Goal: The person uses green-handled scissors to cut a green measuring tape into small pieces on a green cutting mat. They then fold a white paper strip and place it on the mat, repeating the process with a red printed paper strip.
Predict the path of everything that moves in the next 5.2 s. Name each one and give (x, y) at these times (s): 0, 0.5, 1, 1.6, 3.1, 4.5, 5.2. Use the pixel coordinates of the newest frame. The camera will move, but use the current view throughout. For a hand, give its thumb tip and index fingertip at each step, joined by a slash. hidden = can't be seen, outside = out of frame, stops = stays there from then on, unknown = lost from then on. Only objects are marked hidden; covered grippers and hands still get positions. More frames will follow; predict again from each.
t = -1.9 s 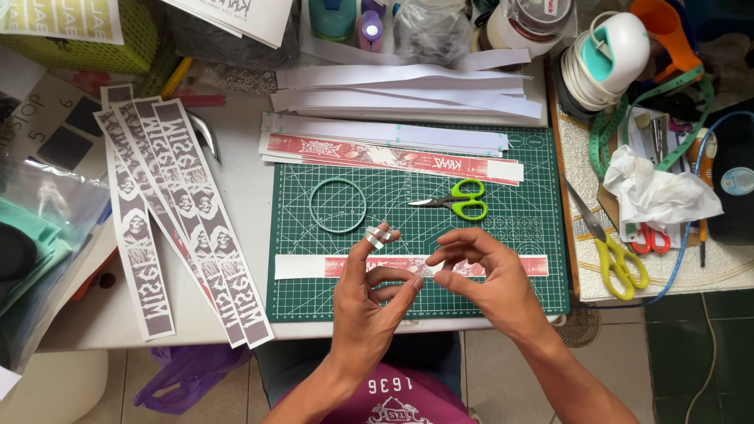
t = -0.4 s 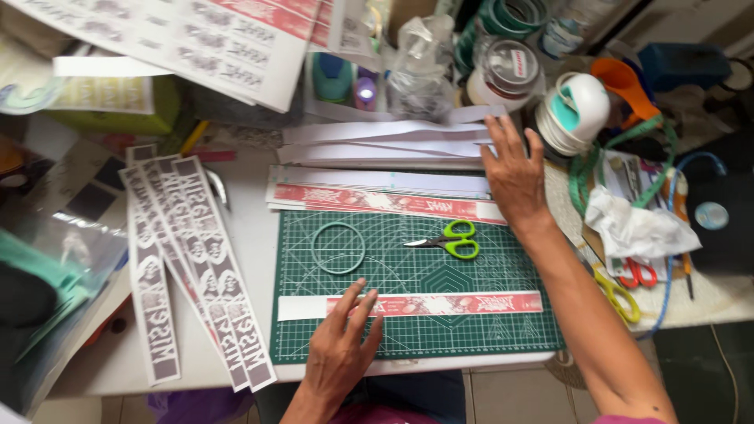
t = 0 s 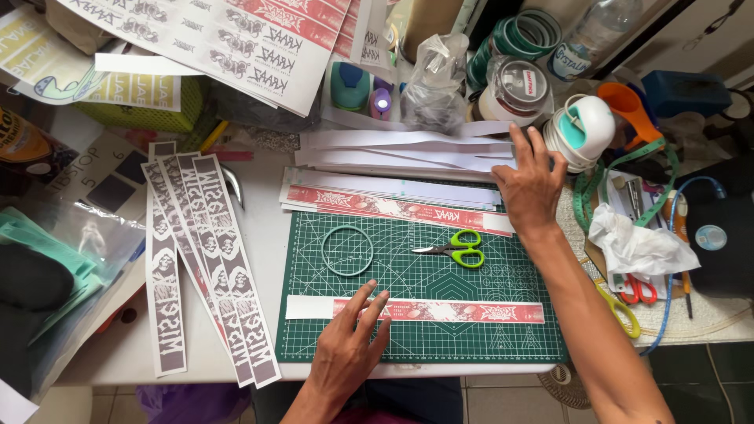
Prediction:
plain white paper strip: (422, 148) (413, 166) (473, 281) (412, 342) (434, 329) (413, 339) (439, 336)
left hand: (389, 323)/(381, 294) (403, 264)/(372, 222) (397, 292)/(388, 211) (317, 327)/(314, 278) (317, 320)/(299, 286) (309, 326)/(282, 292) (313, 325)/(292, 292)
right hand: (491, 171)/(494, 172) (485, 192)/(491, 187) (564, 280)/(570, 276) (549, 342)/(552, 337) (545, 327)/(560, 329) (550, 369)/(540, 334) (555, 369)/(549, 338)

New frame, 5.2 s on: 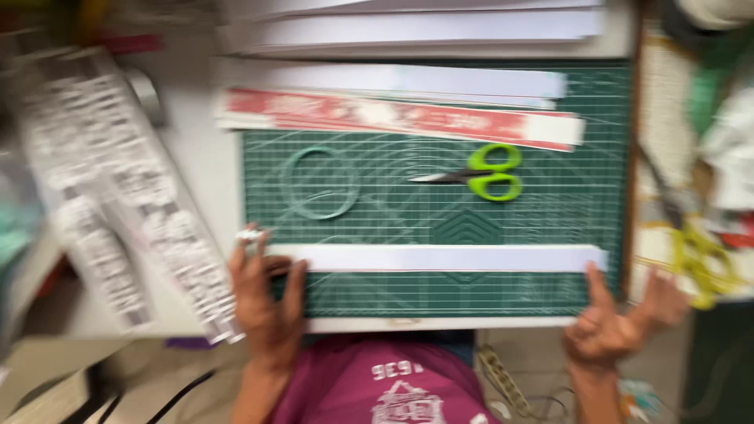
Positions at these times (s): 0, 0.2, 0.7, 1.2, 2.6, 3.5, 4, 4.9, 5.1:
plain white paper strip: (455, 258) (459, 258) (465, 258) (463, 261) (461, 262) (426, 268) (427, 268) (462, 263) (454, 263)
left hand: (298, 262)/(263, 232) (295, 257)/(266, 230) (315, 259)/(271, 226) (346, 288)/(307, 271) (398, 340)/(389, 301) (433, 367)/(440, 311) (433, 368)/(438, 312) (443, 359)/(448, 298) (440, 357)/(443, 295)
right hand: (593, 315)/(592, 269) (593, 307)/(594, 269) (599, 307)/(600, 271) (542, 309)/(562, 278) (559, 310)/(595, 273) (560, 310)/(622, 294) (559, 308)/(622, 290) (561, 303)/(624, 276) (557, 303)/(620, 280)

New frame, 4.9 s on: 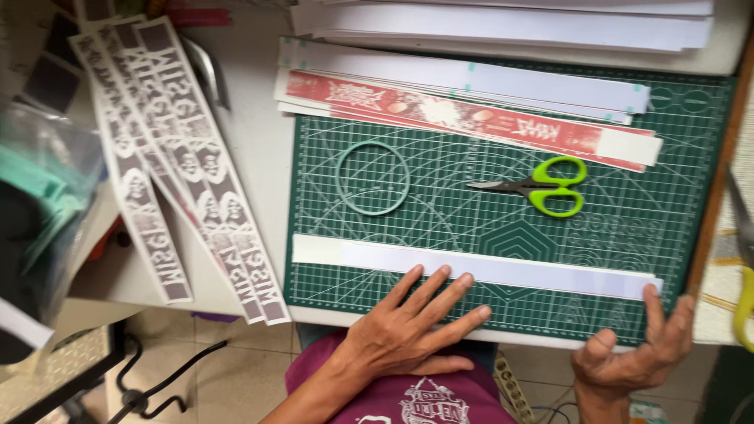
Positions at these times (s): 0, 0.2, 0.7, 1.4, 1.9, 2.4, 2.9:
plain white paper strip: (497, 271) (488, 270) (481, 261) (466, 264) (474, 265) (487, 265) (496, 262)
left hand: (472, 369)/(486, 308) (468, 366)/(481, 305) (470, 368)/(484, 306) (502, 382)/(533, 316) (503, 387)/(535, 317) (508, 376)/(534, 309) (450, 354)/(448, 280)
right hand: (605, 329)/(681, 311) (601, 327)/(676, 314) (618, 318)/(696, 310) (621, 316)/(689, 312) (625, 318)/(687, 310) (622, 316)/(676, 306) (631, 317)/(687, 303)

